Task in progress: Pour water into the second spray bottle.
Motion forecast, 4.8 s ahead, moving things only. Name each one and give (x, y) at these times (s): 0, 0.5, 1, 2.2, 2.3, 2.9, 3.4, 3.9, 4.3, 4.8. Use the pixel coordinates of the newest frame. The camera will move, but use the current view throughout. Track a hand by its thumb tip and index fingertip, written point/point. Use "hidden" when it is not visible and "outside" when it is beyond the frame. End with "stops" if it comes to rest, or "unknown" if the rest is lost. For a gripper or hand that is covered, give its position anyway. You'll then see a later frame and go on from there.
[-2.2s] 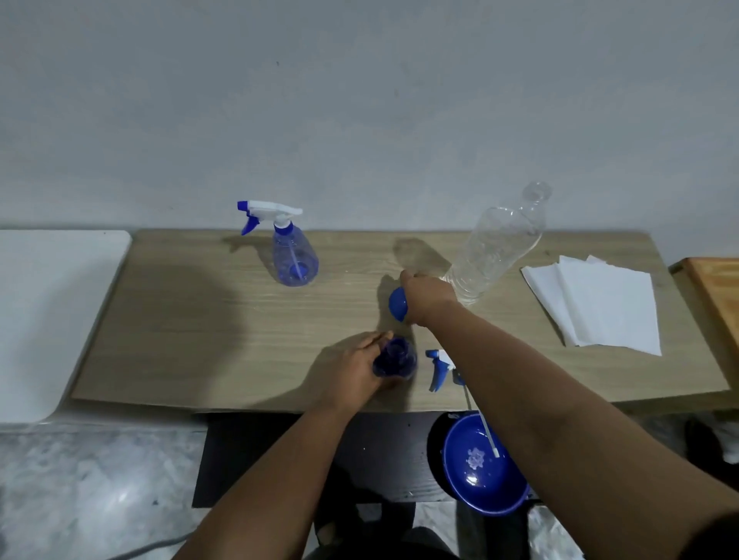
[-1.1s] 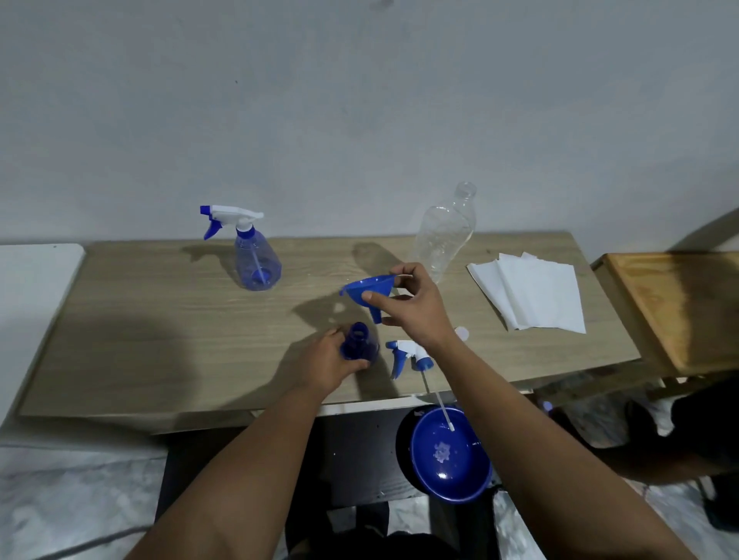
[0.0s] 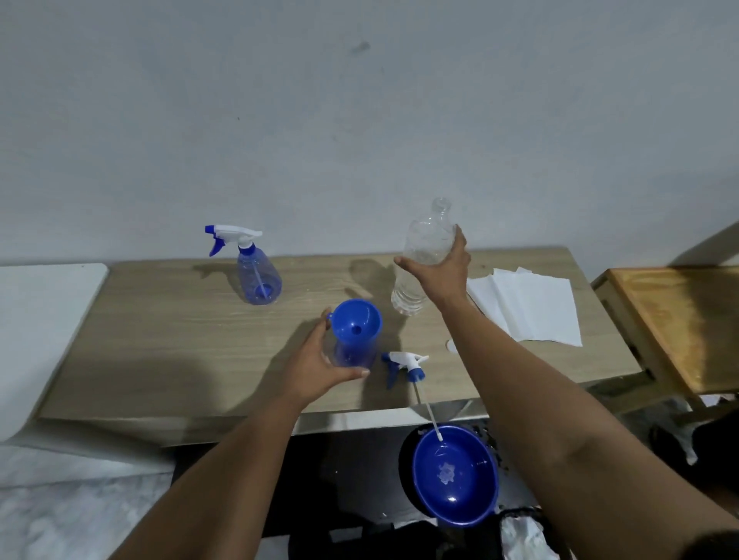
clear plastic water bottle: (424, 254) (446, 270) (433, 331) (451, 376) (451, 375) (452, 377) (450, 374) (438, 259) (416, 244) (416, 238)
left hand: (370, 372)/(333, 310) (370, 360)/(327, 299) (369, 357)/(343, 303) (371, 353)/(347, 306) (370, 354)/(346, 307) (370, 354)/(347, 307) (370, 358)/(341, 302) (367, 365)/(350, 329) (369, 363)/(357, 343) (367, 360)/(357, 346)
right hand: (396, 258)/(451, 230) (427, 253)/(463, 248) (405, 312)/(416, 279) (415, 366)/(416, 325) (415, 366)/(416, 325) (413, 370)/(416, 326) (415, 353)/(415, 313) (424, 246)/(452, 217) (406, 234)/(434, 214) (403, 265)/(451, 238)

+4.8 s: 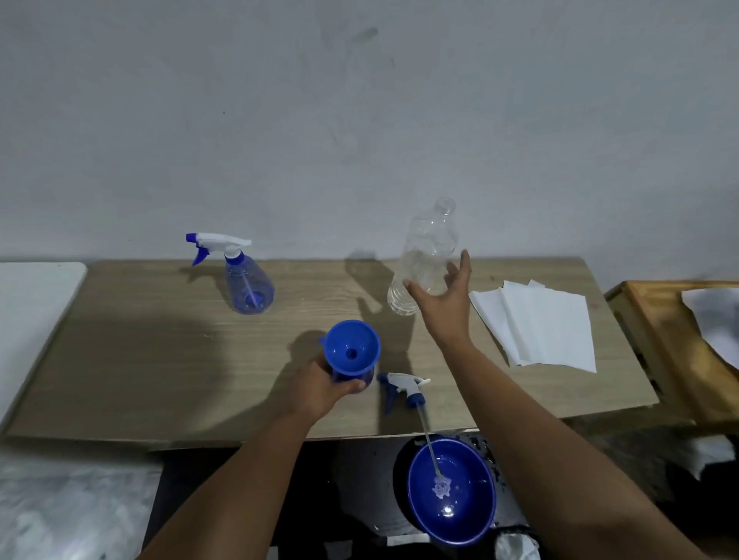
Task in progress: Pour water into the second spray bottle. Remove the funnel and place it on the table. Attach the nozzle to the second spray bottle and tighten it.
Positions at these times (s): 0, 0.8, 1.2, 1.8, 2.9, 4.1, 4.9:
blue plastic funnel: (351, 346) (335, 355) (347, 328) (373, 329) (356, 313) stops
round blue spray bottle body: (352, 376) (350, 389) (345, 380) (345, 375) (346, 387) (345, 393) (347, 395)
white and blue spray nozzle: (403, 384) (403, 384) (403, 384) (403, 384) (399, 294) (343, 366) (347, 369)
left hand: (363, 387)/(353, 370) (353, 396)/(341, 381) (357, 393)/(348, 369) (355, 396)/(345, 357) (355, 411)/(350, 378) (330, 398)/(332, 389) (329, 403)/(339, 381)
right hand: (407, 284)/(461, 254) (345, 391)/(344, 333) (341, 361)/(343, 305) (359, 347)/(384, 324) (389, 317)/(390, 311) (345, 395)/(346, 366) (336, 384)/(353, 374)

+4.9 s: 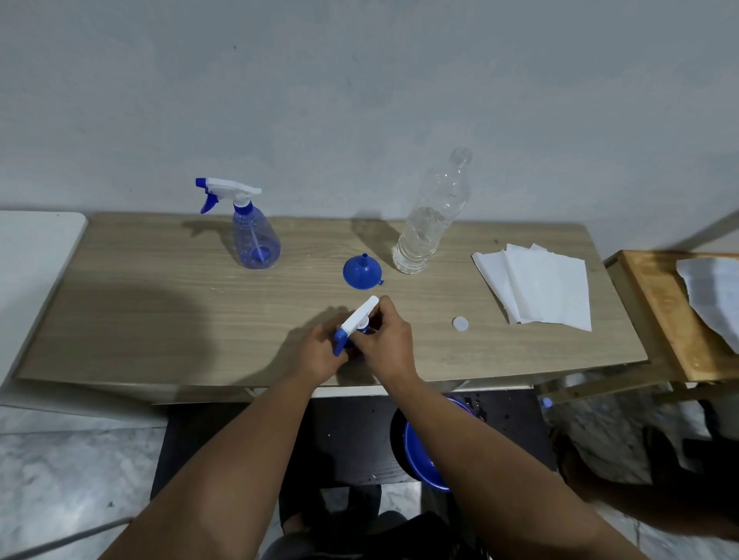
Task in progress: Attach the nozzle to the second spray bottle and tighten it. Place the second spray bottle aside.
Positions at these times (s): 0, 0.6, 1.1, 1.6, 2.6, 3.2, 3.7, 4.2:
round blue spray bottle body: (357, 344) (352, 340) (359, 350) (331, 409) (279, 372) (141, 233) (162, 240) (163, 238)
white and blue spray nozzle: (357, 320) (356, 317) (366, 296) (273, 346) (219, 303) (85, 166) (123, 195) (120, 197)
left hand: (340, 351)/(349, 331) (352, 351)/(350, 333) (365, 368)/(355, 335) (235, 355)/(208, 334) (231, 377)/(201, 334) (150, 246)/(137, 228) (148, 251)/(145, 240) (204, 285)/(195, 272)
right hand: (347, 333)/(364, 323) (352, 333)/(356, 314) (354, 306)/(350, 296) (258, 364)/(272, 368) (207, 316)/(221, 316) (111, 209)/(125, 195) (151, 231)/(152, 213) (249, 275)/(248, 269)

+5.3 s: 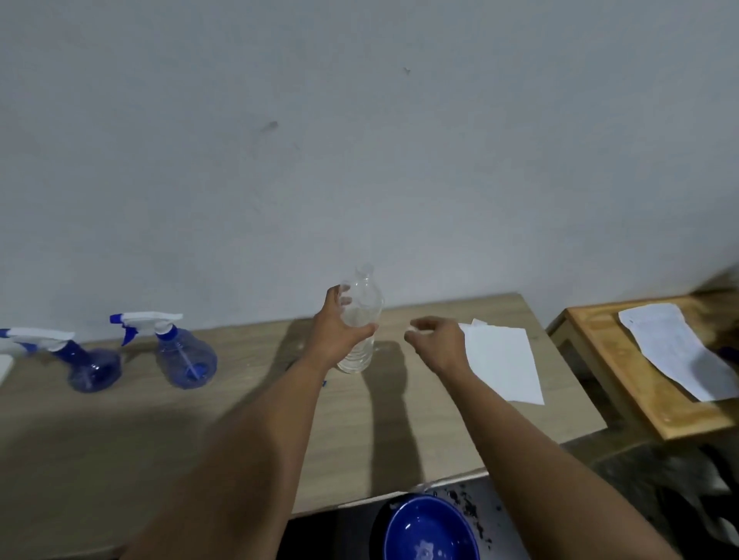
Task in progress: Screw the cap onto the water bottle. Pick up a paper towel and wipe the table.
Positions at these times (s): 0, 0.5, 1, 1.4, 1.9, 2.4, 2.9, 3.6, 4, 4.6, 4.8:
blue plastic funnel: (292, 367) (292, 367) (292, 367) (292, 367) (292, 367) (305, 350) (303, 330) stops
clear plastic water bottle: (360, 319) (356, 351) (356, 350) (357, 352) (361, 349) (346, 315) (337, 278) stops
small white bottle cap: (413, 330) (359, 302) (363, 303) (366, 307) (366, 305) (350, 269) (338, 232) stops
white paper towel sheet: (503, 361) (503, 361) (503, 361) (503, 361) (503, 361) (503, 361) (503, 361) (503, 361) (503, 361) (469, 337) (466, 335)
left hand: (380, 326)/(351, 290) (379, 359)/(349, 319) (380, 363)/(349, 322) (381, 361)/(347, 323) (358, 398)/(321, 343) (307, 362)/(290, 342) (311, 346)/(287, 319) (450, 376)/(438, 348) (453, 370)/(440, 349) (475, 320)/(477, 298) (471, 320)/(477, 296)
right hand: (407, 336)/(410, 328) (365, 305)/(359, 288) (352, 309)/(354, 293) (357, 315)/(362, 303) (345, 355)/(381, 317) (324, 360)/(349, 329) (324, 327)/(339, 299) (476, 367)/(482, 352) (501, 380)/(505, 367) (531, 365)/(527, 364) (519, 341)/(502, 352)

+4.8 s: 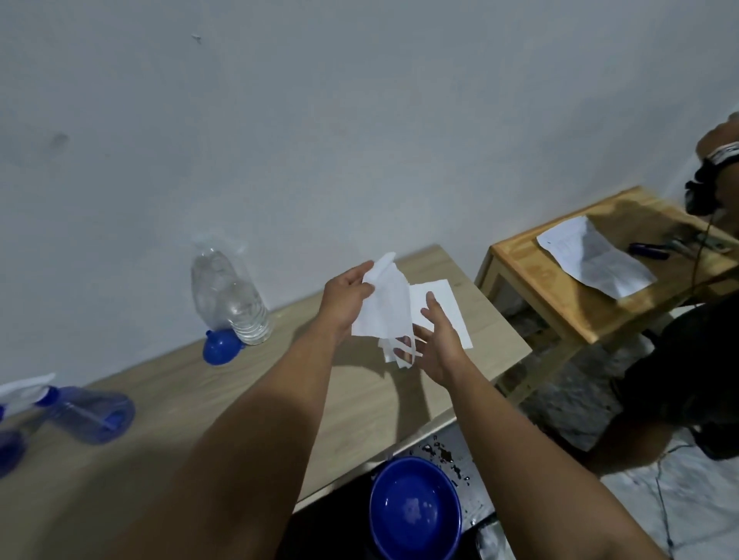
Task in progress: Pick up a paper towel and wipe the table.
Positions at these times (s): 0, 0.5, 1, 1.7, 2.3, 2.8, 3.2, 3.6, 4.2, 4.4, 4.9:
white paper towel sheet: (385, 304) (289, 361) (55, 515) outside outside (24, 508) (97, 485) (186, 445) (217, 387) (235, 386) (273, 394)
left hand: (370, 291)/(372, 266) (249, 385)/(251, 344) outside outside outside outside (67, 513)/(66, 478) (163, 468)/(157, 436) (201, 399)/(200, 374) (220, 399)/(220, 373) (262, 423)/(261, 395)
right hand: (422, 299)/(414, 312) (311, 354)/(306, 345) (100, 492)/(91, 479) outside/(4, 514) outside/(6, 494) (7, 524)/(41, 472) (79, 511)/(110, 457) (181, 460)/(193, 419) (220, 395)/(227, 365) (237, 398)/(242, 366) (281, 428)/(277, 399)

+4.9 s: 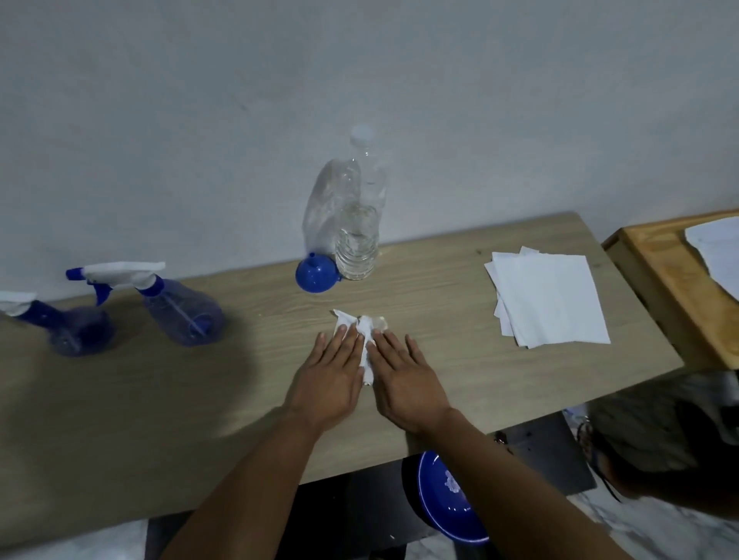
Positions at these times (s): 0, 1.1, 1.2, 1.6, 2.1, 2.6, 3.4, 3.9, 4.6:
white paper towel sheet: (365, 341) (435, 306) (444, 321) (418, 363) (231, 375) outside (131, 461) (414, 405) (418, 312)
left hand: (357, 370)/(355, 339) (429, 326)/(423, 295) (439, 343)/(433, 312) (410, 389)/(404, 351) (217, 406)/(215, 366) outside (117, 509)/(121, 462) (403, 436)/(398, 394) (406, 322)/(399, 303)
right hand: (377, 380)/(372, 347) (445, 328)/(450, 294) (452, 344)/(458, 310) (418, 389)/(437, 352) (231, 405)/(251, 356) (16, 462)/(23, 407) (143, 523)/(153, 471) (432, 450)/(427, 404) (431, 320)/(430, 292)

